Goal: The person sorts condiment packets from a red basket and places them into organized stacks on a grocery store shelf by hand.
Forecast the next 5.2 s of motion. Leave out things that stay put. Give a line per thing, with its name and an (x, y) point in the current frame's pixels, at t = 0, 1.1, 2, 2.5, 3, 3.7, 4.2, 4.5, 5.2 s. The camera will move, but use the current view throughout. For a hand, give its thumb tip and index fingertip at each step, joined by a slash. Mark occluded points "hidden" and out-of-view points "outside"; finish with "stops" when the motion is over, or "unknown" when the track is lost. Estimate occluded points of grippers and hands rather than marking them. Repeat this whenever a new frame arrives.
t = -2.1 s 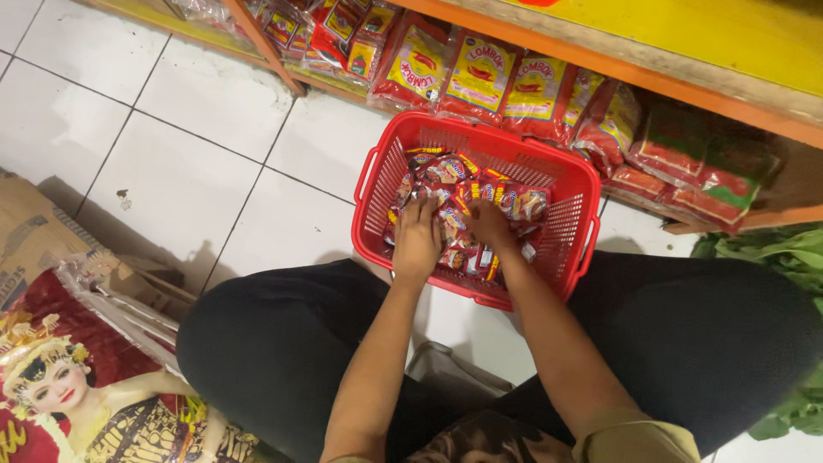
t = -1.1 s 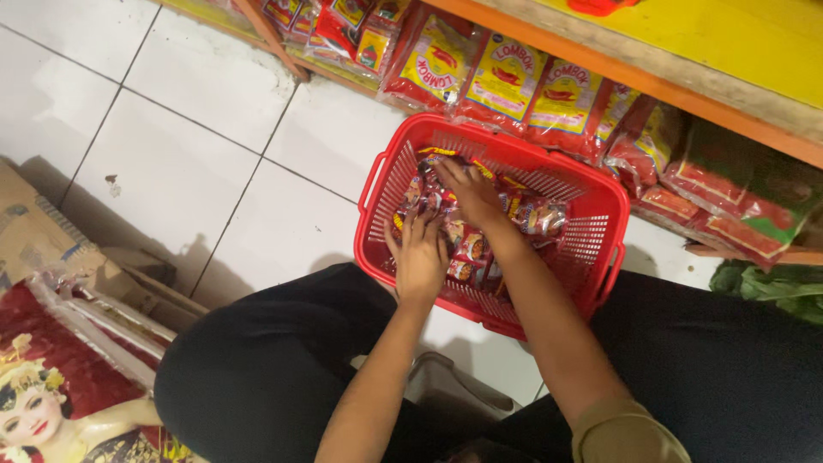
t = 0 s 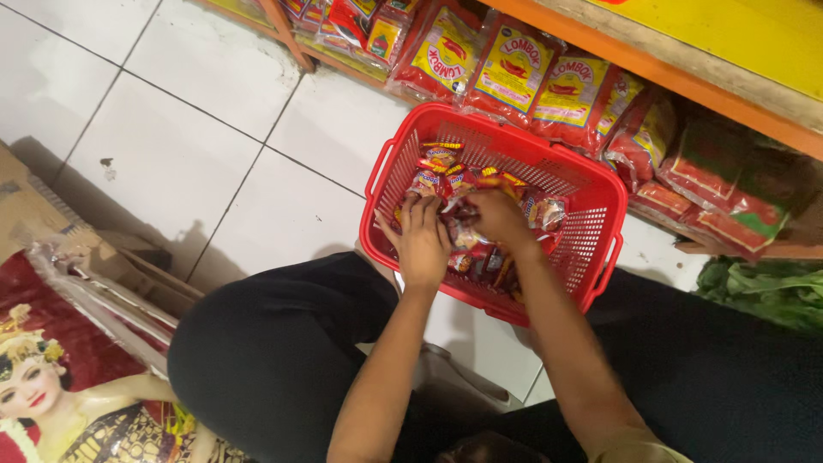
red ABC soy sauce pouch: hidden hidden hidden hidden hidden hidden hidden (471, 189) (508, 191)
red ABC soy sauce pouch: hidden (454, 175) (388, 190) (395, 190) (400, 190) (399, 188) (404, 181) (423, 165) (475, 170)
left hand: (441, 220)/(436, 200) (451, 205)/(419, 174) (376, 184)/(374, 176) (384, 186)/(381, 180) (392, 184)/(391, 175) (388, 181)/(386, 174) (390, 176)/(388, 176) (412, 163)/(419, 181) (460, 153)/(475, 178)
right hand: (466, 224)/(463, 205) (466, 175)/(462, 170) (435, 259)/(405, 220) (448, 193)/(444, 189) (490, 181)/(494, 153) (434, 223)/(422, 216) (451, 193)/(448, 189) (501, 181)/(494, 173) (535, 187)/(526, 176)

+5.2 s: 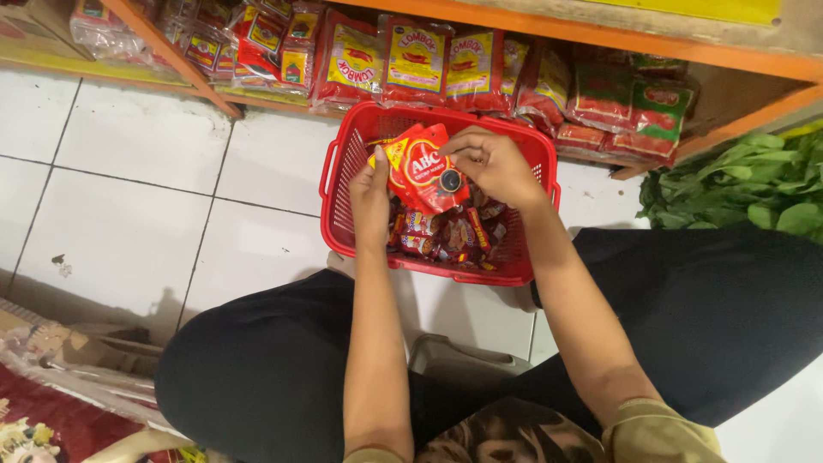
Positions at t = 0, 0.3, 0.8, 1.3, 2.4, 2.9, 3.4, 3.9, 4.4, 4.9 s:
red ABC soy sauce pouch: (433, 171) (432, 173) (408, 169) (359, 154) (392, 155) (403, 165) (403, 170) (400, 161) (406, 165) (430, 194)
left hand: (379, 148)/(401, 168) (414, 161)/(411, 152) (388, 154)/(386, 145) (337, 147)/(333, 140) (367, 150)/(363, 141) (380, 159)/(381, 147) (384, 161)/(382, 152) (378, 154)/(376, 145) (387, 161)/(387, 152) (415, 183)/(416, 177)
right hand: (455, 161)/(444, 153) (454, 161)/(452, 149) (457, 217)/(464, 197) (418, 173)/(424, 155) (394, 184)/(402, 159) (446, 231)/(451, 176) (458, 185)/(467, 173) (460, 225)/(461, 218) (449, 181)/(450, 174) (449, 229)/(466, 188)

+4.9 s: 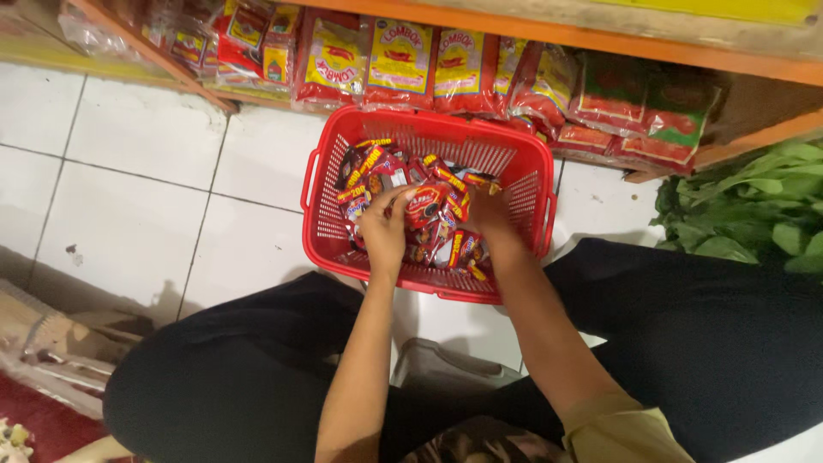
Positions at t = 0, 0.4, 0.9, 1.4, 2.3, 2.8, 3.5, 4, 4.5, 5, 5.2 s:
red ABC soy sauce pouch: (474, 198) (470, 188) (465, 176) (412, 174) (486, 40) (461, 58) outside outside (538, 60) outside outside
red ABC soy sauce pouch: hidden hidden hidden hidden hidden hidden (439, 37) (411, 69) (421, 49) (480, 64) (497, 80)
red ABC soy sauce pouch: (424, 205) (421, 205) (406, 192) hidden hidden hidden hidden hidden hidden hidden hidden
left hand: (409, 194)/(410, 187) (405, 196)/(405, 190) (383, 186)/(381, 180) (380, 153)/(377, 134) (393, 22)/(396, 20) (393, 25)/(398, 4) (403, 25)/outside (403, 50)/(391, 8) (428, 32)/(423, 10) (460, 45)/(454, 23) (479, 57)/(474, 35)
right hand: (455, 233)/(473, 189) (468, 205)/(468, 197) (478, 174)/(477, 162) (440, 143)/(423, 95) (501, 29)/outside (483, 40)/outside outside (432, 77)/outside (475, 30)/(476, 5) outside outside

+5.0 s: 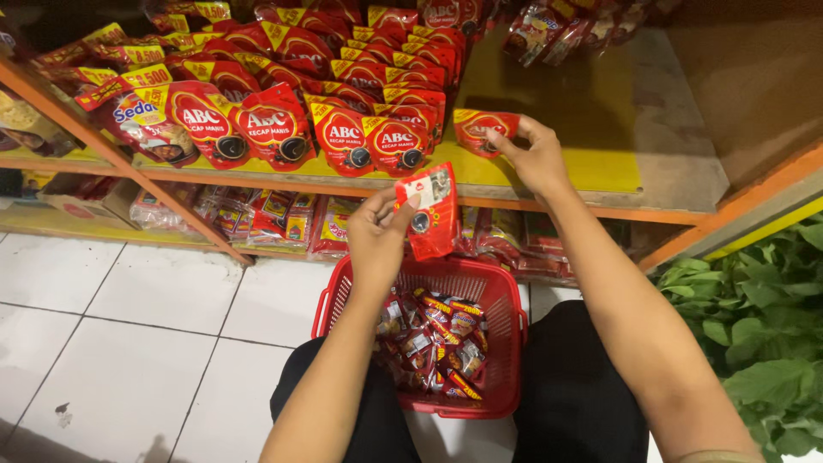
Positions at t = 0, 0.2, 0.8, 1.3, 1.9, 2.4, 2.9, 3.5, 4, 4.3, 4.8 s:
red ABC soy sauce pouch: (485, 132) (491, 128) (477, 97) (478, 75) stops
red ABC soy sauce pouch: (428, 211) (439, 218) (430, 208) (426, 214) (467, 162) (414, 186) (466, 161) (478, 131) (469, 111) (468, 94) (468, 94)
red ABC soy sauce pouch: hidden hidden hidden hidden (417, 217) (424, 235) (425, 222) (427, 225) (421, 223) (418, 216) (479, 127)
left hand: (414, 201)/(411, 190) (426, 207)/(423, 196) (416, 201)/(412, 191) (409, 196)/(404, 182) (402, 194)/(398, 182) (402, 199)/(399, 177) (412, 197)/(412, 183) (413, 201)/(413, 187) (409, 196)/(409, 183) (401, 187)/(399, 174) (387, 180)/(388, 169)
right hand: (488, 132)/(490, 121) (491, 154)/(500, 140) (483, 128)/(511, 92) (444, 184)/(443, 188) (491, 123)/(487, 131) (426, 208)/(415, 185) (474, 134)/(476, 130) (474, 154)/(492, 140) (473, 121)/(508, 96) (441, 208)/(445, 199) (502, 118)/(506, 120)

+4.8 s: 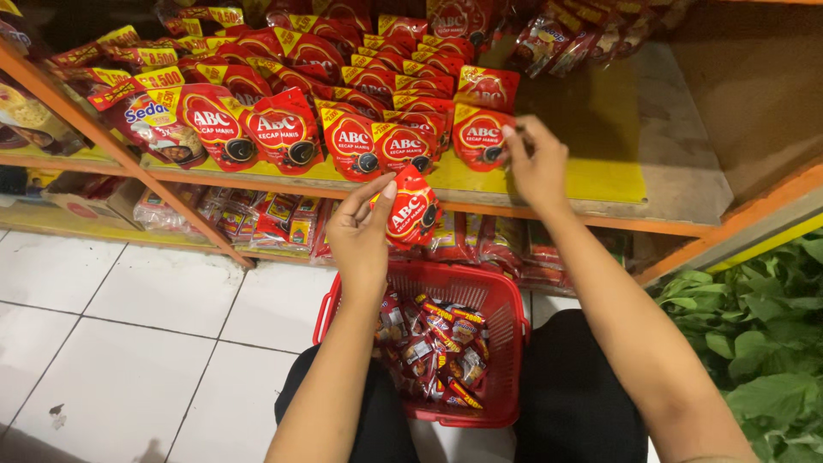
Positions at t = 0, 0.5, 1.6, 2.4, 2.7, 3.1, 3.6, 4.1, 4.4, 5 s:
red plastic basket: (423, 343) (423, 343) (423, 343) (423, 343) (423, 343) (423, 343) (423, 343) (423, 343) (415, 338) (439, 349)
red ABC soy sauce pouch: (410, 210) (416, 211) (420, 218) (468, 159) (460, 153) (458, 149) (479, 175) stops
left hand: (389, 188)/(390, 176) (397, 195)/(396, 183) (408, 200)/(402, 178) (462, 212)/(450, 167) (453, 199)/(442, 162) (460, 211)/(458, 182) (475, 218)/(475, 202) (465, 287)/(467, 271) (414, 345)/(410, 320) (431, 361)/(433, 346)
right hand: (505, 127)/(509, 129) (483, 143)/(517, 122) (437, 200)/(445, 197) (479, 172)/(488, 167) (471, 166)/(481, 167) (475, 172)/(489, 154) (532, 216)/(562, 179) (488, 317)/(485, 285) (497, 342)/(486, 325) (481, 323)/(471, 301)

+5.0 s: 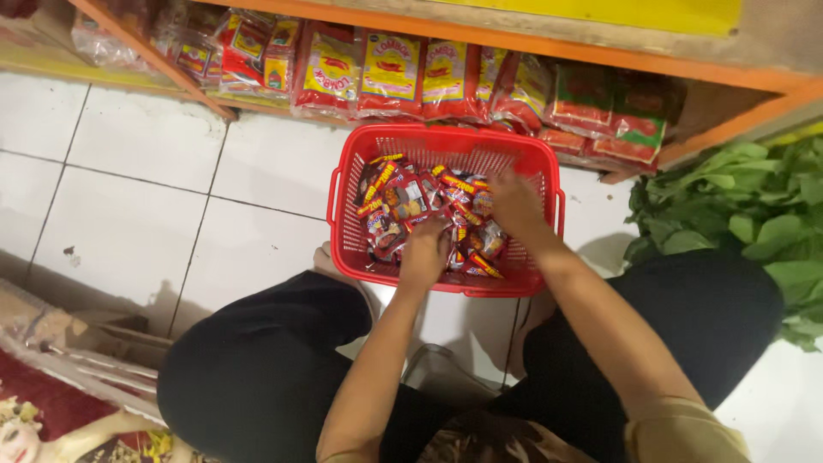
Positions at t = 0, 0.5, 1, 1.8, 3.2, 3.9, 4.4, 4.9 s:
maroon Sedaap soy sauce pouch: hidden hidden hidden (592, 181) (602, 138) (683, 48) outside outside
bunch of dark Sedaap pouches: hidden (374, 208) (373, 208) (625, 91) (602, 21) (578, 19) (630, 51) (618, 92)
left hand: (443, 233)/(447, 218) (373, 221)/(380, 209) (378, 222)/(382, 212) (573, 126)/(572, 96) (578, 65)/(563, 19) (548, 5)/(533, 2) (569, 46)/outside (577, 66)/(639, 45)
right hand: (500, 197)/(492, 171) (425, 234)/(397, 194) (424, 215)/(407, 191) (629, 168)/(620, 98) (670, 109)/(654, 103) (749, 42)/(742, 35) outside outside

